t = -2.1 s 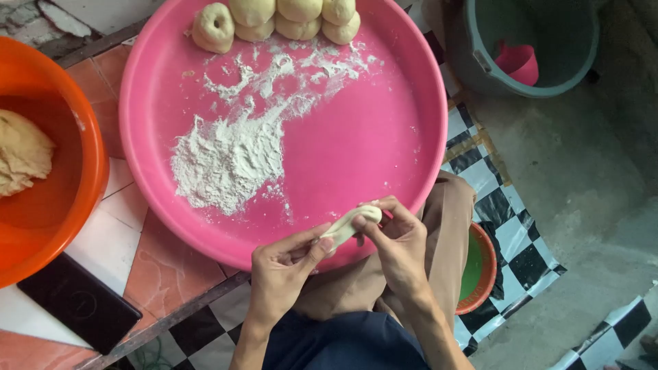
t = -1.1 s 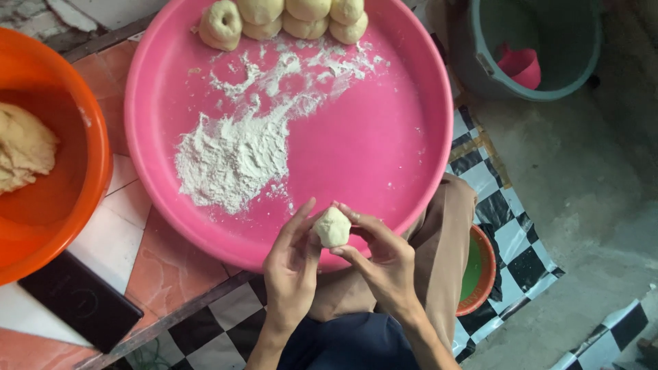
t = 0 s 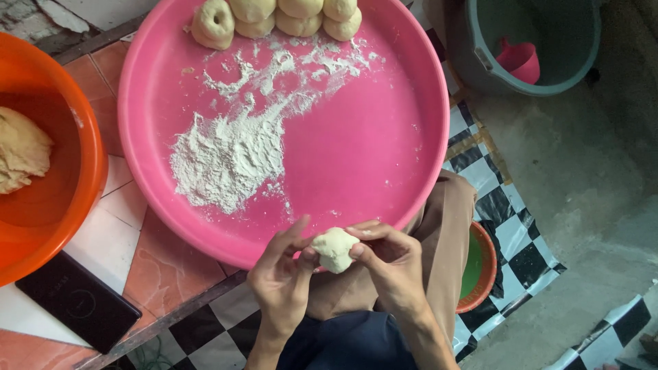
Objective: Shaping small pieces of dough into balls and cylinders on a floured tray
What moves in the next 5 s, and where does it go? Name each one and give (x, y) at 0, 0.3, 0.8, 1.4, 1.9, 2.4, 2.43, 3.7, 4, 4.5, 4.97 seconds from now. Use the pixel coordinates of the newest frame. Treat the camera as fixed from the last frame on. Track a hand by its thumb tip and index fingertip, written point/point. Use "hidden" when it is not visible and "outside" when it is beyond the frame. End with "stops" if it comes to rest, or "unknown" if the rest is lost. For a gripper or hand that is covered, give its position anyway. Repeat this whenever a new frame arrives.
small piece of pale dough: (335, 250) (341, 240) (327, 239) (332, 230) (336, 231) (337, 230) (337, 229) (340, 247) (337, 251) (341, 259) (349, 260)
left hand: (319, 254)/(305, 221) (326, 245)/(320, 237) (325, 249)/(310, 226) (328, 248)/(316, 222) (336, 250)/(322, 241) (338, 252)/(319, 239) (338, 250)/(322, 238) (338, 268)/(322, 265) (330, 268)/(324, 262) (333, 267)/(320, 261) (342, 271)/(329, 257)
right hand: (352, 250)/(354, 237) (363, 237)/(368, 232) (344, 250)/(345, 245) (350, 238)/(358, 208) (351, 241)/(358, 236) (342, 243)/(342, 229) (340, 244)/(340, 225) (354, 265)/(360, 241) (350, 263)/(359, 252) (373, 261)/(359, 243) (375, 253)/(358, 238)

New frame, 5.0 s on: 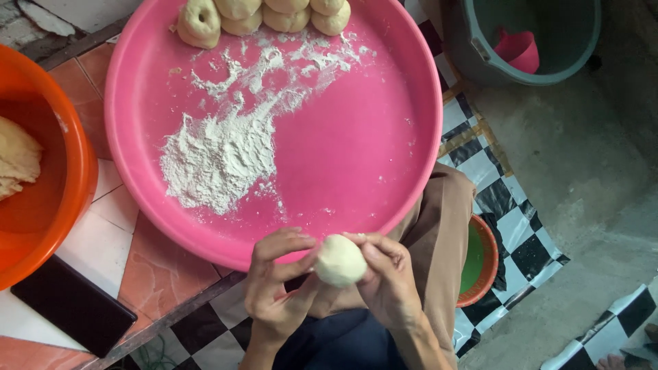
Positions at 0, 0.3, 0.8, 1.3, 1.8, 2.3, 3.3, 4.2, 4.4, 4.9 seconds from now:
small piece of pale dough: (340, 261) (343, 250) (330, 247) (329, 244) (326, 217) (330, 188) hidden hidden hidden (336, 174)
left hand: (333, 272)/(319, 259) (327, 280)/(324, 250) (320, 264)/(299, 248) (328, 266)/(310, 288) (329, 260)/(313, 244) (232, 234)/(223, 218) (250, 218)/(238, 244) (249, 213)/(246, 247) (240, 215)/(241, 250) (242, 215)/(244, 250)
right hand: (367, 252)/(350, 238) (354, 268)/(360, 235) (342, 269)/(345, 230) (344, 257)/(352, 253) (335, 241)/(339, 201) (345, 196)/(338, 165) (282, 104)/(315, 44) (292, 63)/(311, 12) (291, 129)/(311, 72) (310, 219)/(331, 162)

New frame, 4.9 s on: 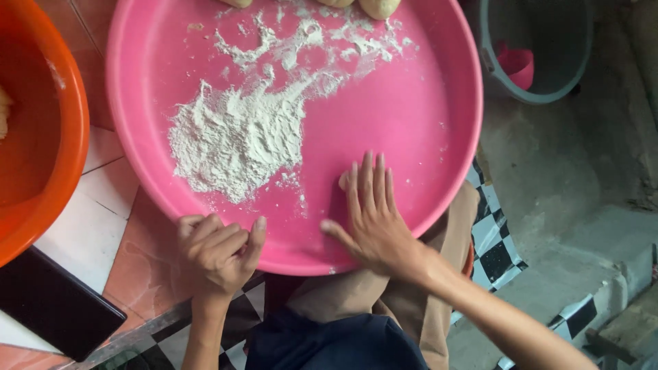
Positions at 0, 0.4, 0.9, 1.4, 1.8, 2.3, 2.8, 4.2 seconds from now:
small piece of pale dough: (358, 181) (358, 190) (358, 201) (357, 198) (357, 196) (354, 193) (351, 189) (347, 180)
left hand: (256, 216)/(252, 255) (255, 216)/(251, 254) (255, 218)/(249, 256) (254, 212)/(249, 253) (247, 215)/(250, 250) (261, 215)/(254, 253) (242, 209)/(236, 252) (256, 215)/(254, 251)
right hand: (326, 226)/(352, 167) (323, 60)/(350, 6) (339, 262)/(359, 203) (317, 52)/outside (329, 254)/(351, 191) (297, 95)/(329, 35) (314, 226)/(343, 164) (306, 216)/(339, 155)

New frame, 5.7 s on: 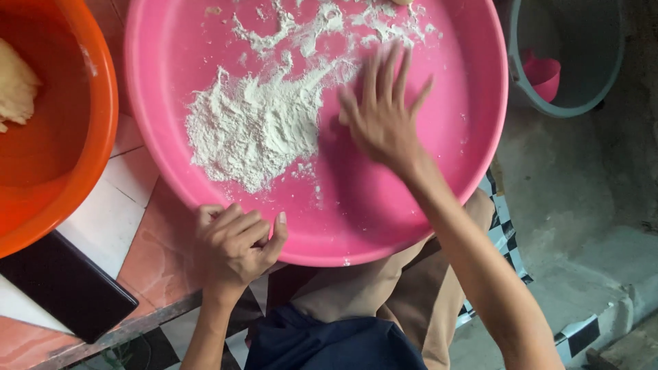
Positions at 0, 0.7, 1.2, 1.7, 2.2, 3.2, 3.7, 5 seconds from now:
small piece of pale dough: hidden (361, 185) (369, 109) (350, 198) (368, 187) (365, 184) (364, 135) (375, 103)
left hand: (280, 212)/(256, 249) (274, 218)/(252, 251) (269, 207)/(261, 245) (260, 206)/(256, 244) (264, 209)/(251, 251) (257, 211)/(252, 252) (268, 212)/(262, 249) (267, 205)/(263, 241)
right hand: (330, 96)/(364, 53) (333, 236)/(354, 180) (350, 65)/(384, 13) (346, 235)/(343, 193) (377, 200)/(369, 175) (335, 230)/(356, 162) (331, 119)/(357, 70) (361, 48)/outside

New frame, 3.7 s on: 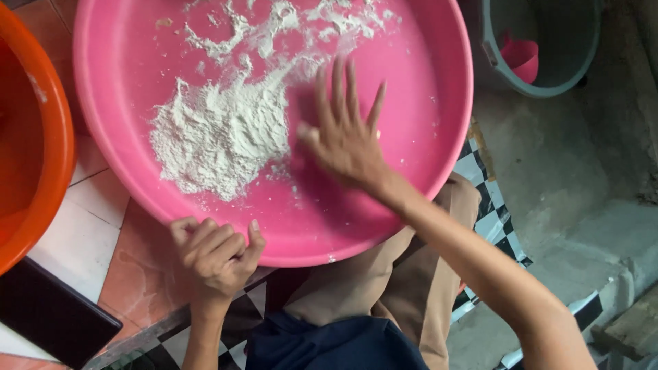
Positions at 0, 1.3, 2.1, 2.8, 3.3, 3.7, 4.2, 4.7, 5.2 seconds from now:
small piece of pale dough: (339, 135) (348, 102) (345, 175) (343, 160) (345, 167) (344, 112) (344, 192) (340, 107) (343, 194)
left hand: (248, 221)/(245, 258) (245, 214)/(244, 250) (241, 217)/(242, 257) (238, 218)/(240, 256) (252, 221)/(244, 258) (246, 216)/(244, 252) (247, 226)/(238, 263) (249, 218)/(246, 254) (241, 218)/(232, 264)
right hand: (305, 122)/(325, 71) (327, 49)/outside (326, 222)/(352, 169) (307, 191)/(329, 129) (306, 212)/(336, 146) (292, 74)/(331, 15) (318, 250)/(336, 188) (307, 57)/(334, 5) (309, 251)/(331, 186)

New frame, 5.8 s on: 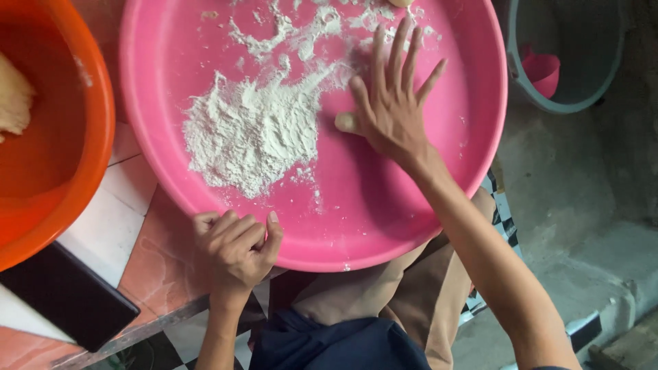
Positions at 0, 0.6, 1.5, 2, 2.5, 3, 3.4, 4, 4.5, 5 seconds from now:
small piece of pale dough: (375, 122) (369, 207) (373, 137) (366, 206) (369, 121) (366, 198) (368, 186) (366, 136) (361, 189) (363, 131)
left hand: (270, 213)/(252, 253) (267, 218)/(252, 258) (256, 211)/(259, 243) (264, 218)/(260, 251) (274, 216)/(259, 253) (260, 217)/(254, 258) (268, 218)/(255, 258) (262, 216)/(253, 259) (269, 223)/(253, 264) (258, 217)/(256, 256)
right hand: (352, 76)/(377, 27) (359, 250)/(364, 196) (342, 118)/(373, 70) (364, 262)/(374, 208) (339, 80)/(368, 26) (336, 256)/(356, 192) (337, 232)/(362, 180) (332, 113)/(369, 60) (321, 225)/(353, 168) (321, 117)/(354, 58)

